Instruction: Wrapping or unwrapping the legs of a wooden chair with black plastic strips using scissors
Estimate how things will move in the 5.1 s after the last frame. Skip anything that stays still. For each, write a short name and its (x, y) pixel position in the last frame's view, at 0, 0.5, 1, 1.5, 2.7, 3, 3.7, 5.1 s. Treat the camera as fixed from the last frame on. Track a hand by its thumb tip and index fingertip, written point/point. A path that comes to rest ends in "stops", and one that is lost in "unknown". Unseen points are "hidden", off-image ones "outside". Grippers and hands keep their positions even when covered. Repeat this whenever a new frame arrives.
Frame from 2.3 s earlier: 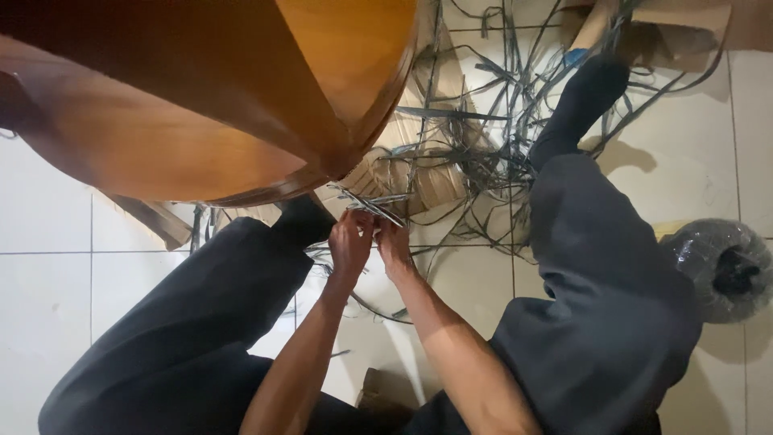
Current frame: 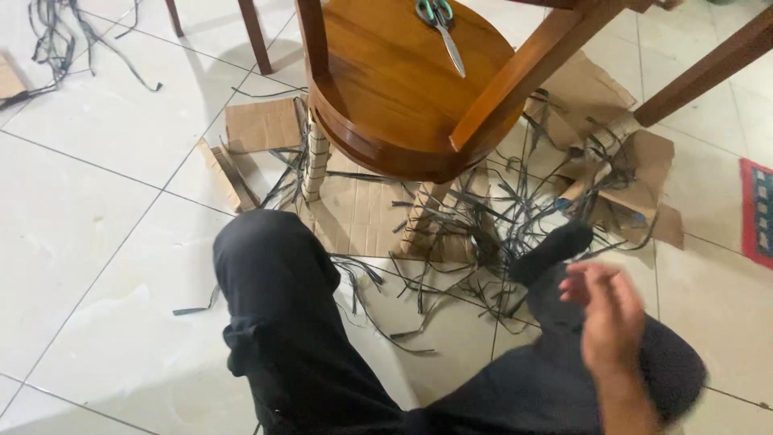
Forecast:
wooden chair with round seat: (411, 85) (411, 85) (408, 67) (396, 50) (371, 69) (376, 70) (384, 60) (388, 67)
scissors with green and black handles: (443, 30) (443, 30) (443, 30) (443, 30) (443, 30) (443, 30) (443, 30) (425, 22)
left hand: outside/(325, 365) (353, 125)/(323, 134) (362, 101)/(315, 121) (318, 46)/(304, 65) (278, 49)/(274, 57) (275, 51)/(277, 57) (281, 48)/(278, 63) (334, 47)/(325, 36)
right hand: (594, 272)/(581, 269) (509, 137)/(509, 141) (498, 61)/(487, 97) (450, 83)/(451, 112) (499, 175)/(501, 170) (497, 179)/(501, 177) (499, 181)/(503, 178) (410, 15)/(422, 29)

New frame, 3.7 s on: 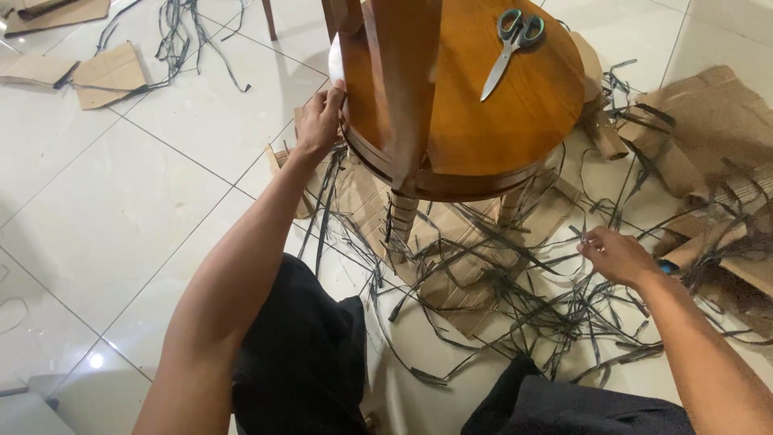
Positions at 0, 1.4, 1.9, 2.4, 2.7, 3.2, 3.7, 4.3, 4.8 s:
wooden chair with round seat: (453, 97) (456, 105) (456, 114) (460, 121) (460, 125) (441, 116) (427, 98) (426, 92) (434, 93)
scissors with green and black handles: (507, 51) (499, 66) hidden hidden hidden (500, 329) (496, 327) (490, 331) hidden
left hand: (335, 86)/(337, 95) (389, 87)/(383, 74) (389, 91)/(386, 76) (395, 76)/(383, 73) (389, 84)/(383, 69) (349, 98)/(362, 97) (371, 83)/(380, 78) (374, 91)/(379, 88) (358, 125)/(380, 119)
right hand: (582, 248)/(588, 243) (490, 48)/(503, 63) unknown

